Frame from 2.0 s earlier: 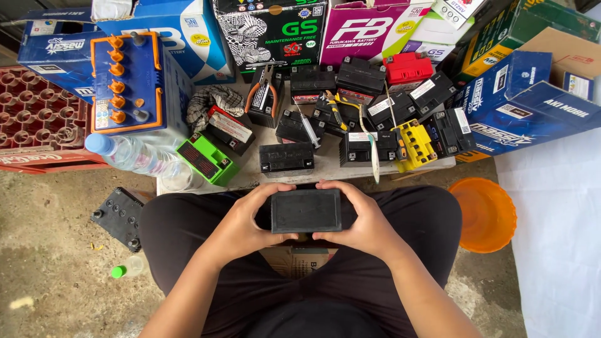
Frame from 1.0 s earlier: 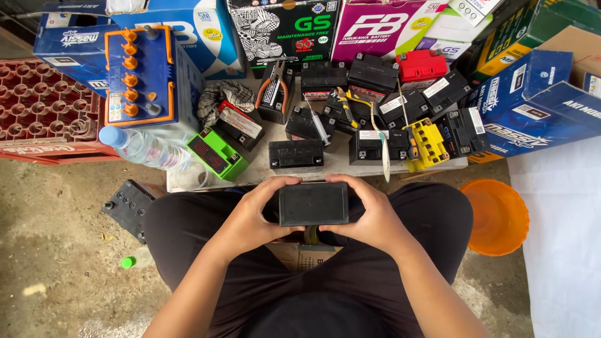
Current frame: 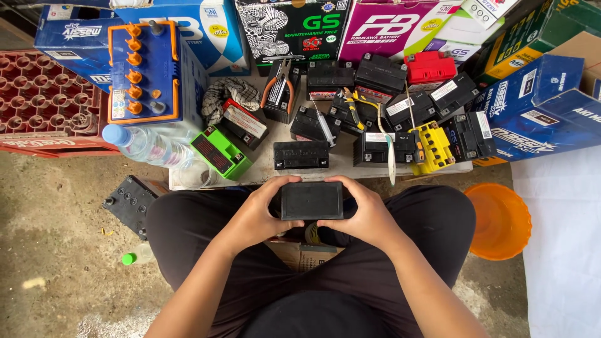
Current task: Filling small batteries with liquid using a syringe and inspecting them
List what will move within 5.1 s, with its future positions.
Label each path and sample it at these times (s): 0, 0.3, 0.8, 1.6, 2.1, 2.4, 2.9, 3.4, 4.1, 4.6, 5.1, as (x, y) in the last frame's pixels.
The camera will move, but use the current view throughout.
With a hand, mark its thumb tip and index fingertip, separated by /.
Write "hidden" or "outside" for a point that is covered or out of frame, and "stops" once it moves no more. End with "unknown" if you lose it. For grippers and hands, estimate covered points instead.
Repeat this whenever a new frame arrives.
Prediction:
small black battery: (312, 201) (313, 202) (313, 205) (305, 195) (303, 172) (301, 155) (297, 143) stops
battery cover strip with white label: (244, 120) (244, 120) (244, 120) (244, 120) (244, 120) (244, 120) (244, 120) (244, 120) (244, 120) (239, 122) (227, 135)
left hand: (301, 228)/(300, 179) (300, 229)/(300, 178) (300, 231)/(300, 180) (286, 182)/(294, 179) (252, 151)/(270, 162) (275, 188)/(274, 132) (282, 176)/(271, 127) (287, 177)/(276, 131) (254, 171)/(258, 125) (260, 145)/(262, 132) (218, 140)/(222, 136)
right hand: (320, 224)/(326, 178) (320, 224)/(328, 177) (321, 227)/(326, 181) (340, 194)/(317, 191) (323, 195)/(321, 149) (316, 182)/(321, 135) (311, 174)/(319, 123) (310, 176)/(321, 128) (310, 180)/(327, 121) (327, 191)/(360, 150) (348, 187)/(364, 165)

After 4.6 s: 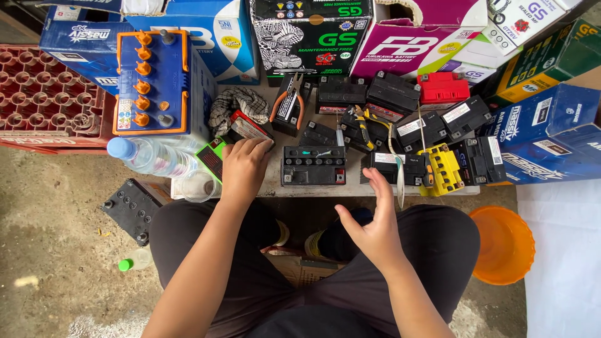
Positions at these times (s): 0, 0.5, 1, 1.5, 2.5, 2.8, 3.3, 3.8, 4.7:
battery cover strip with white label: (251, 131) (241, 149) (287, 216) (306, 210) (311, 195) (316, 197) (324, 185) (321, 173) (320, 209)
left hand: (270, 155)/(273, 143) (232, 153)/(237, 151) (253, 204)/(250, 199) (272, 196)/(276, 192) (308, 217)/(308, 195) (319, 223)/(322, 195) (311, 199)/(315, 171) (311, 182)/(317, 157) (307, 197)/(311, 156)
right hand: (338, 207)/(373, 169) (360, 206)/(378, 186) (313, 233)/(316, 218) (322, 226)/(328, 216) (330, 216)/(317, 219) (327, 215)/(316, 228) (354, 194)/(346, 179) (343, 183)/(345, 157) (329, 205)/(333, 182)

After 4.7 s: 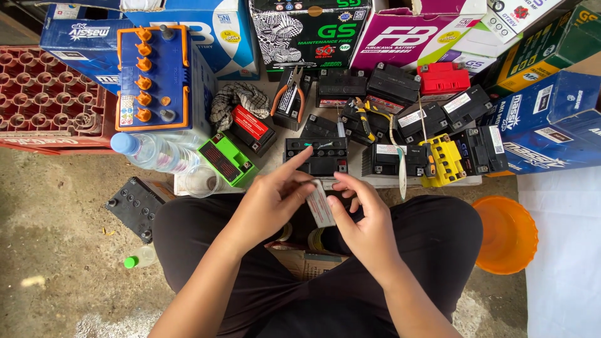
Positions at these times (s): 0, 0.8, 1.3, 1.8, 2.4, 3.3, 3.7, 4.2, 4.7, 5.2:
battery cover strip with white label: (321, 203) (326, 176) (322, 153) (317, 151) (318, 146) (319, 145) (316, 146) (314, 145) (317, 145) (312, 140)
left hand: (308, 191)/(311, 150) (317, 196)/(308, 157) (305, 167)/(301, 134) (298, 161)/(291, 127) (293, 151)/(292, 132) (296, 150)/(295, 136) (292, 149)/(293, 139) (292, 147)/(294, 139) (295, 146)/(298, 141) (272, 128)/(279, 124)
right hand: (331, 199)/(334, 176) (343, 179)/(357, 154) (340, 165)/(351, 138) (337, 166)/(344, 141) (338, 161)/(347, 135) (337, 152)/(339, 132) (341, 140)/(336, 133) (339, 140)/(335, 134) (339, 138)/(335, 127) (340, 138)/(345, 122)

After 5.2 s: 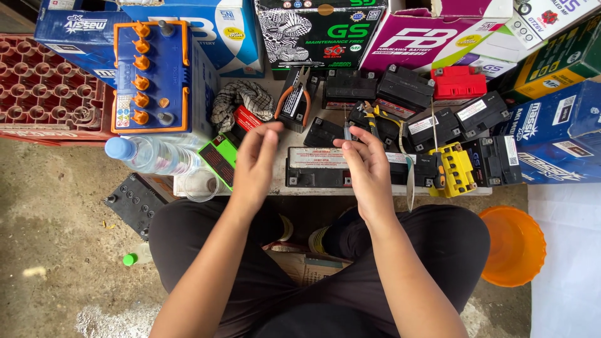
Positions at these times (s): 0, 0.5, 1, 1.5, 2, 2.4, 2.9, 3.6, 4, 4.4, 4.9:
small black battery: (318, 168) (318, 168) (318, 168) (318, 168) (311, 167) (309, 168) (319, 168) (323, 169) (283, 134) (238, 73) (250, 77)
battery cover strip with white label: (318, 158) (318, 158) (318, 158) (318, 158) (318, 158) (318, 158) (318, 158) (324, 161) (279, 123) (230, 61) (246, 62)
white checkered cloth: (240, 100) (250, 96) (237, 66) (341, 191) (322, 159) (307, 162) (282, 172) (355, 219) (349, 210) (342, 197) (332, 174)
left hand: (273, 134)/(281, 129) (257, 97)/(237, 84) (221, 74)/(214, 55) (319, 227)/(328, 196) (308, 193)/(285, 134) (306, 195)/(291, 142) (304, 195)/(292, 139) (327, 201)/(328, 140) (299, 161)/(273, 105) (252, 95)/(225, 51) (255, 100)/(246, 54)
right hand: (344, 145)/(350, 128) (367, 144)/(374, 128) (393, 158)/(403, 140) (324, 227)/(364, 185) (307, 171)/(310, 148) (300, 178)/(303, 158) (277, 190)/(276, 165) (372, 195)/(367, 188) (362, 195)/(354, 193) (359, 193)/(352, 185) (343, 178)/(345, 166)

